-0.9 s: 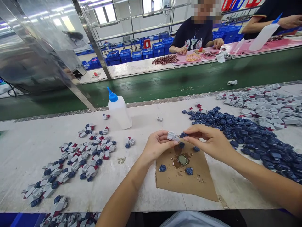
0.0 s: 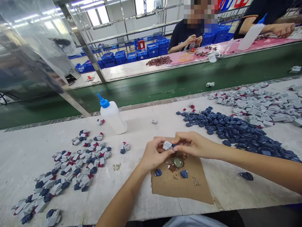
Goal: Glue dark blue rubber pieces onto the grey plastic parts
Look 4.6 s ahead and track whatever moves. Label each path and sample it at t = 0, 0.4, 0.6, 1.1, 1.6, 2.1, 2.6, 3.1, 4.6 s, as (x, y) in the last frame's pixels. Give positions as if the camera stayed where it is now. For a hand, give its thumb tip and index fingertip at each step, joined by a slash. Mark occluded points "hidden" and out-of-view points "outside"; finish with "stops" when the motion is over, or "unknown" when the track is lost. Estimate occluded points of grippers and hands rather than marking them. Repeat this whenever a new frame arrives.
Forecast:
grey plastic part: (168, 146) (153, 145) (147, 145) (131, 144) stops
dark blue rubber piece: (174, 146) (158, 144) (151, 143) (136, 140) (136, 140) (136, 140) (136, 140) (136, 140) hidden
grey plastic part: (210, 84) (199, 86) (197, 86) (160, 128) (168, 121) (172, 118) (152, 139) (150, 134) (152, 130)
dark blue rubber piece: hidden hidden hidden hidden hidden hidden hidden (177, 113) (173, 149)
left hand: (177, 150)/(174, 144) (140, 135)/(140, 136) (138, 134)/(137, 135) (165, 137)/(161, 133) (154, 131)/(156, 134) (151, 130)/(153, 133) (163, 135)/(164, 134) (155, 133)/(154, 128) (158, 134)/(154, 131)
right hand: (172, 149)/(174, 149) (190, 85)/(191, 84) (193, 82)/(192, 80) (169, 133)/(163, 127) (166, 128)/(167, 128) (170, 121)/(171, 116) (157, 143)/(155, 133) (178, 113)/(178, 112) (177, 151)/(174, 153)

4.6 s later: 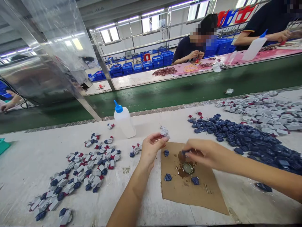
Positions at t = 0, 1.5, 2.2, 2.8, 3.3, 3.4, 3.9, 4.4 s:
grey plastic part: (164, 132) (145, 134) (142, 136) stops
dark blue rubber piece: (184, 153) (150, 135) (146, 143) (140, 133) stops
grey plastic part: (229, 91) (229, 91) (229, 91) (229, 91) (200, 91) (204, 94) (189, 129) (184, 145)
dark blue rubber piece: hidden hidden (193, 127) (193, 118) (190, 122) (191, 122) (195, 128) (189, 166)
left hand: (169, 137)/(164, 134) (152, 133)/(150, 132) (146, 135)/(145, 134) (171, 119)/(169, 114) (191, 98)/(187, 95) (193, 97)/(190, 95) (164, 122)/(163, 123) (158, 132)/(158, 135)
right hand: (188, 154)/(185, 157) (189, 121)/(186, 121) (197, 129)/(193, 130) (194, 122)/(189, 121) (191, 123)/(186, 121) (192, 123)/(187, 122) (193, 130)/(185, 127) (191, 166)/(187, 168)

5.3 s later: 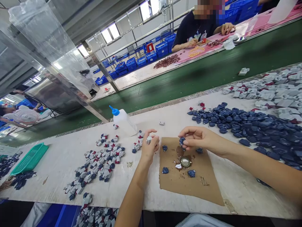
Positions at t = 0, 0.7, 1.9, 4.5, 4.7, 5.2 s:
grey plastic part: (149, 139) (155, 140) (172, 136) hidden hidden hidden
dark blue rubber piece: (182, 141) (181, 135) (180, 136) hidden hidden hidden
grey plastic part: (244, 71) (244, 71) (244, 71) (160, 132) (158, 135) (157, 136)
dark blue rubber piece: hidden hidden hidden hidden (195, 116) (190, 152)
left hand: (159, 136)/(155, 134) (153, 132)/(162, 138) (177, 143)/(172, 140) (164, 134)/(163, 136) stops
right hand: (182, 142)/(179, 138) (181, 136)/(179, 133) (180, 138)/(178, 135) (193, 121)/(193, 117) (197, 120)/(196, 120) (189, 152)/(184, 151)

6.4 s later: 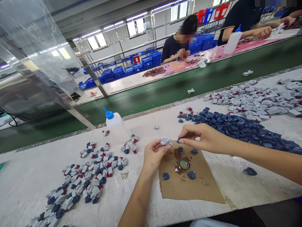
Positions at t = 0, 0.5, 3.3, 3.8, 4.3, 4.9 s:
grey plastic part: (191, 91) (191, 91) hidden hidden (150, 140) (157, 135)

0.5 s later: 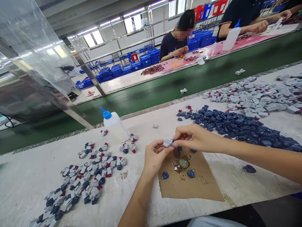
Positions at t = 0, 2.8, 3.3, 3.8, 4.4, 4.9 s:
grey plastic part: (184, 91) hidden hidden (148, 141) (155, 135) (155, 136)
dark blue rubber piece: hidden hidden hidden hidden (181, 122) (182, 160)

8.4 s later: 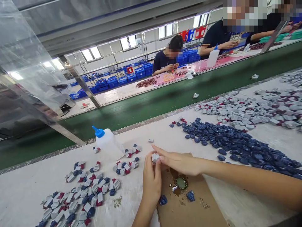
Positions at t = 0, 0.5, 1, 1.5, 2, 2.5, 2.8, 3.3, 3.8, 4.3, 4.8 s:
grey plastic part: (155, 158) (145, 161) (147, 162) (140, 162) (136, 161) (143, 162) (151, 169) (153, 172) (143, 170) hidden hidden
dark blue rubber piece: hidden hidden (180, 137) (178, 150) (183, 178) (174, 166) (168, 158) (163, 164) (152, 161) (124, 153) (139, 160)
grey plastic part: (196, 95) (196, 95) (196, 95) (196, 95) (196, 95) (196, 95) (196, 95) (196, 95) (196, 95) (148, 112) (152, 157)
left hand: (157, 158)/(158, 153) (149, 158)/(147, 147) (154, 156)/(149, 155) (144, 153)/(147, 151) (146, 153)/(140, 151) (153, 158)/(140, 149) (162, 165)/(152, 155) (164, 168)/(159, 158) (153, 159)/(152, 158) (133, 159)/(136, 158) (156, 155)/(156, 152)
right hand: (160, 155)/(154, 146) (188, 138)/(189, 139) (182, 137)/(183, 139) (180, 150)/(175, 152) (188, 180)/(177, 178) (185, 182)/(185, 189) (173, 159)/(171, 160) (168, 163)/(168, 166) (155, 153)/(152, 144) (145, 113)/(145, 111) (157, 164)/(148, 151)

